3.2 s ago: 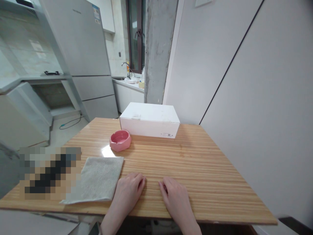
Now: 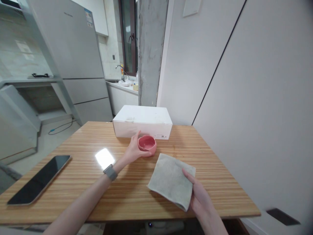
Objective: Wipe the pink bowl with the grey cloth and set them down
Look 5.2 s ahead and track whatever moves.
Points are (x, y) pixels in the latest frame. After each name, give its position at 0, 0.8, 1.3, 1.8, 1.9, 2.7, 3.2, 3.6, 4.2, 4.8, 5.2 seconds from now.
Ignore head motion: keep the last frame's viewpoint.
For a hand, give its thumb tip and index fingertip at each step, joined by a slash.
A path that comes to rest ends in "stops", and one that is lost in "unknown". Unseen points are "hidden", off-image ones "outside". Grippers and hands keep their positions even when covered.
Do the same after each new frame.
pink bowl: (147, 145) (151, 149) (139, 154) (144, 149) (139, 156) (142, 155) (149, 151) (141, 161) (147, 151) (146, 156) (149, 151)
grey cloth: (172, 180) (163, 140) (149, 151) (155, 147) (150, 153) (153, 153) (160, 149) (152, 156) (160, 151) (157, 153) (162, 151)
left hand: (152, 151)/(142, 130) (142, 140)/(151, 142) (142, 141)/(144, 143) (142, 141)/(148, 141) (141, 139)/(150, 144) (143, 142)/(151, 146) (148, 149)/(153, 147) (145, 143)/(151, 147) (146, 145)/(149, 147) (148, 150)/(153, 147) (147, 148)/(153, 145)
right hand: (180, 170)/(175, 169) (166, 141)/(162, 139) (143, 164)/(137, 152) (149, 157)/(143, 150) (145, 168)/(139, 157) (147, 168)/(143, 158) (155, 154)/(150, 155) (146, 170)/(141, 162) (153, 160)/(148, 158) (154, 160)/(150, 163) (155, 160)/(151, 161)

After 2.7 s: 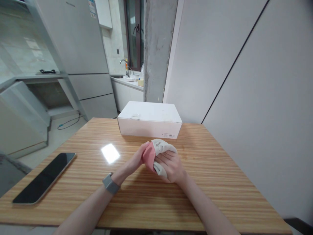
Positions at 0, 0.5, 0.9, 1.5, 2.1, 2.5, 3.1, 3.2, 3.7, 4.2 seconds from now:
pink bowl: (150, 157) (158, 152) (149, 164) (156, 153) (155, 159) (159, 154) (162, 151) (160, 153) (153, 162) (151, 162)
grey cloth: (161, 155) (169, 150) (161, 158) (169, 153) (167, 155) (172, 153) (174, 150) (173, 152) (165, 158) (163, 157)
left hand: (151, 142)/(160, 147) (157, 151)/(161, 148) (153, 144)/(160, 148) (155, 146)/(158, 149) (157, 152)/(162, 148) (156, 150)/(162, 146) (161, 155)/(163, 148) (157, 150)/(160, 150) (156, 149)/(161, 148) (151, 143)/(154, 151)
right hand: (156, 173)/(151, 161) (165, 157)/(159, 158) (155, 175)/(149, 165) (163, 163)/(157, 161) (164, 164)/(159, 167) (165, 164)/(160, 164) (170, 158)/(164, 161) (167, 163)/(161, 161) (160, 174)/(157, 171) (158, 173)/(154, 169)

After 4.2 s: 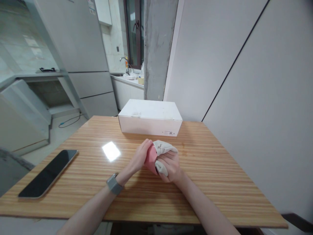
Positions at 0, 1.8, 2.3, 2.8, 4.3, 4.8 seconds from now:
pink bowl: (152, 159) (156, 154) (152, 159) (161, 149) (161, 150) (156, 156)
grey cloth: (163, 154) (168, 151) (164, 154) hidden (175, 150) (170, 155)
left hand: (151, 140)/(154, 148) (158, 146)/(161, 147) (155, 142)/(160, 148) (160, 151)/(163, 143) (163, 152)/(165, 141) (163, 155)/(161, 148)
right hand: (159, 169)/(154, 165) (163, 161)/(161, 164) (158, 172)/(155, 166) unknown

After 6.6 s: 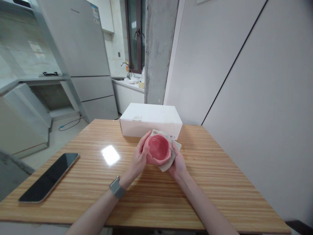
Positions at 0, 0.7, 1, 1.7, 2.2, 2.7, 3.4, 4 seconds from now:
pink bowl: (158, 149) (149, 142) (160, 146) (160, 146) (155, 146) (159, 150) (161, 148) (157, 145)
grey cloth: (170, 155) (160, 159) (164, 164) (165, 163) (162, 165) (169, 165) (170, 163) (169, 157)
left hand: (150, 146)/(149, 133) (149, 144)/(143, 134) (161, 157)/(154, 135) (161, 159)/(151, 134) (162, 155)/(148, 132) (161, 169)/(153, 134) (163, 161)/(154, 134) (163, 157)/(146, 134)
right hand: (171, 143)/(164, 140) (164, 145)/(155, 143) (168, 144)/(161, 142) (169, 144)/(163, 140) (164, 145)/(157, 144) (169, 142)/(162, 140) (171, 142)/(165, 139) (173, 143)/(165, 139)

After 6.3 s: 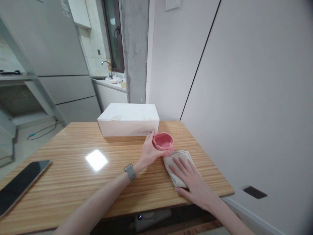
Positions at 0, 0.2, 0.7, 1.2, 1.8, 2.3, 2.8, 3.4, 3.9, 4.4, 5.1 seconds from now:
pink bowl: (166, 141) (172, 141) (172, 141) (170, 141) (170, 141) (170, 141) (170, 141) (170, 141) (170, 141) (174, 139) (103, 142)
grey cloth: (180, 168) (182, 169) (184, 169) (192, 169) stops
right hand: (178, 190)/(172, 166) (179, 191)/(173, 167) (183, 188)/(177, 167) (161, 176)/(158, 174) (142, 177)/(143, 184) (141, 177)/(141, 183) (141, 177)/(141, 184) (141, 176)/(142, 184) (144, 178)/(144, 184) (145, 180)/(145, 184) (143, 177)/(144, 185)

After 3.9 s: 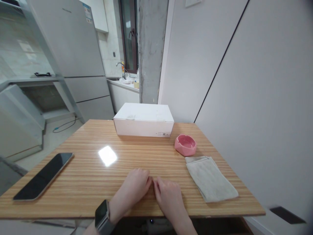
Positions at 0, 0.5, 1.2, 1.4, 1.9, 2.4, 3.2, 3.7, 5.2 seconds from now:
pink bowl: (185, 145) (190, 144) (119, 140) (116, 140) stops
grey cloth: (211, 179) (211, 179) (211, 179) (211, 179) (211, 176) (147, 183) (91, 184) stops
left hand: (150, 174)/(149, 181) (200, 154)/(186, 133) (126, 143)/(116, 133) (124, 141)/(112, 133) (161, 164)/(161, 160) (140, 179)/(144, 168) (133, 174)/(132, 180) (138, 177)/(137, 184) (139, 177)/(137, 185)
right hand: (158, 181)/(157, 188) (159, 184)/(159, 187) (157, 180)/(158, 189) (165, 179)/(168, 186) (205, 187)/(207, 190) (161, 195)/(158, 197) (166, 178)/(165, 185) (162, 182)/(163, 189) (162, 182)/(163, 190)

